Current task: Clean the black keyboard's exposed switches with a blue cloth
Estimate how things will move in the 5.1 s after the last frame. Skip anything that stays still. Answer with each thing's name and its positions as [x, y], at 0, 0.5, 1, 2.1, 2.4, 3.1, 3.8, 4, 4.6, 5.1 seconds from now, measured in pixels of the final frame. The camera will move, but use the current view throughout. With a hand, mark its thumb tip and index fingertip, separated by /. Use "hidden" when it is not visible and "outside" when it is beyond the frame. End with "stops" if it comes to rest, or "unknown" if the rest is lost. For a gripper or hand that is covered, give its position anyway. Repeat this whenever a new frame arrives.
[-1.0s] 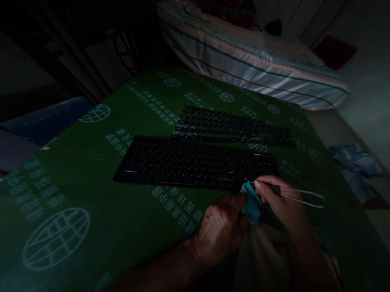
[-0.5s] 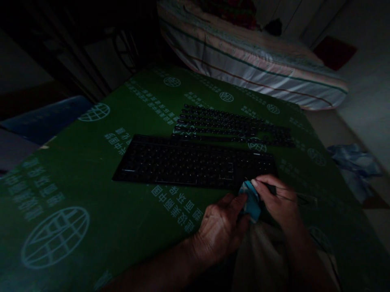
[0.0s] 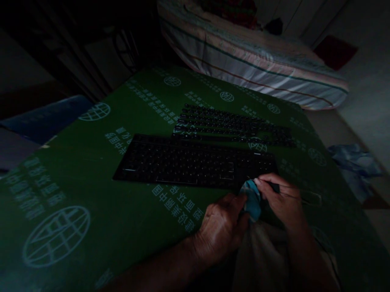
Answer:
wire keycap puller with black handle: [276, 188] [277, 188] [276, 189] [277, 188] [278, 188] [276, 189] [281, 188] [288, 190] [282, 189] [286, 190]
left hand: [245, 216]/[248, 200] [244, 216]/[248, 204] [245, 216]/[249, 202] [246, 214]/[250, 201] [247, 215]/[252, 202] [245, 215]/[250, 205] [244, 217]/[250, 208] [245, 215]/[250, 206] [244, 214]/[249, 203] [249, 217]/[245, 204]
right hand: [256, 181]/[256, 185] [257, 182]/[256, 185] [257, 182]/[257, 185] [259, 179]/[258, 184] [259, 180]/[259, 185] [257, 180]/[256, 185] [262, 179]/[261, 183] [267, 181]/[265, 187] [261, 181]/[261, 187] [265, 181]/[263, 188]

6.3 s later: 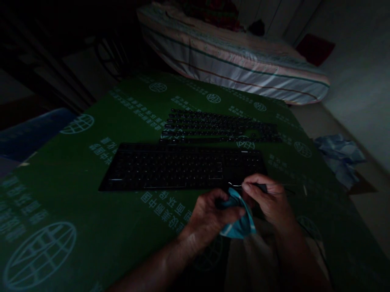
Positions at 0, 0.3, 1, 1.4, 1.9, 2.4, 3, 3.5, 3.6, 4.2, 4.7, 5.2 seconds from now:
blue cloth: [239, 214] [237, 215] [234, 214] [235, 204] [238, 201] [237, 201] [238, 201] [238, 201] [238, 202] [240, 200] stops
left hand: [244, 209]/[231, 206] [236, 209]/[229, 206] [233, 207]/[238, 200] [239, 204]/[236, 189] [238, 214]/[240, 190] [236, 213]/[239, 193] [236, 214]/[240, 195] stops
right hand: [244, 185]/[243, 190] [252, 182]/[250, 190] [249, 186]/[246, 191] [243, 185]/[240, 188] [241, 184]/[239, 185] [240, 182]/[240, 185] [241, 181]/[241, 185] [243, 182]/[242, 185] [243, 182]/[242, 184] [244, 180]/[243, 184] [245, 179]/[244, 183] [247, 179]/[246, 183]

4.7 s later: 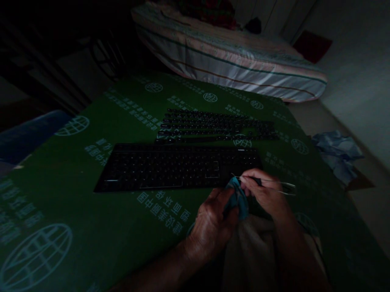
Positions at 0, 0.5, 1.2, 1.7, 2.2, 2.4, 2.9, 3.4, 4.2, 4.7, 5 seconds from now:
left hand: [232, 210]/[238, 192] [233, 211]/[239, 193] [239, 218]/[247, 198] [238, 213]/[243, 196] [239, 212]/[244, 196] [239, 213]/[244, 196] [239, 213]/[244, 195] [240, 213]/[245, 198] [240, 213]/[244, 199] stops

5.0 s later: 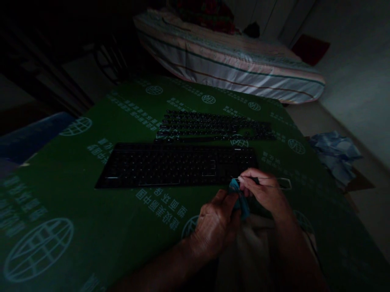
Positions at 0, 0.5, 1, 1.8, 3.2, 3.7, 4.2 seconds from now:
wire keycap puller with black handle: [257, 180] [255, 178] [267, 179] [261, 179] [257, 183] [253, 182] [255, 180]
left hand: [235, 211]/[240, 199] [236, 211]/[240, 201] [243, 218]/[247, 196] [241, 217]/[245, 196] [238, 219]/[242, 202] stops
right hand: [239, 177]/[239, 184] [240, 176]/[239, 182] [249, 175]/[249, 181] [245, 176]/[244, 181] [240, 180]/[239, 187] [237, 180]/[236, 186] [236, 179]/[236, 185]

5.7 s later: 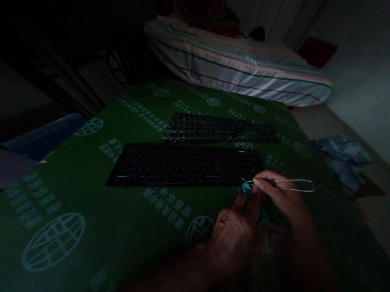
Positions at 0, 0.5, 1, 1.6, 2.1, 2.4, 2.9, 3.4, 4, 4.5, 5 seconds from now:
blue cloth: [252, 197] [251, 206] [249, 207] [250, 211] [250, 211] [250, 211] [250, 211] [248, 204] [243, 201] stops
wire keycap puller with black handle: [272, 182] [267, 184] [283, 182] [261, 184] [263, 184] [262, 184] [263, 183] [277, 181] [264, 184] stops
left hand: [259, 224]/[259, 202] [253, 227]/[254, 210] [247, 224]/[249, 214] [251, 228]/[252, 212] [251, 229]/[253, 214] [252, 228]/[254, 211] [251, 227]/[254, 213] [245, 219]/[247, 208] [241, 212]/[244, 201] [242, 215]/[245, 204] [243, 217]/[246, 206]
right hand: [253, 180]/[253, 186] [249, 183]/[251, 191] [261, 179]/[261, 188] [243, 181]/[246, 190] [245, 179]/[248, 191] [244, 180]/[247, 191] [245, 180]/[248, 191] [256, 176]/[257, 186] [246, 179]/[247, 188] [247, 178]/[247, 186] [245, 179]/[245, 185]

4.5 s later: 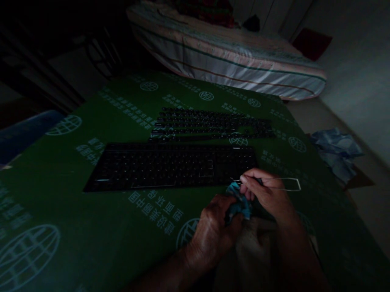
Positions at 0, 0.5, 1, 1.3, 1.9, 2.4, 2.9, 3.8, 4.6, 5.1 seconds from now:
left hand: [237, 216]/[240, 205] [238, 218]/[241, 207] [239, 219]/[242, 206] [239, 219]/[242, 207] [237, 218]/[241, 205] [238, 217]/[240, 205] [239, 218]/[240, 206] [240, 219]/[242, 206] [246, 222]/[243, 210] [247, 223]/[243, 212]

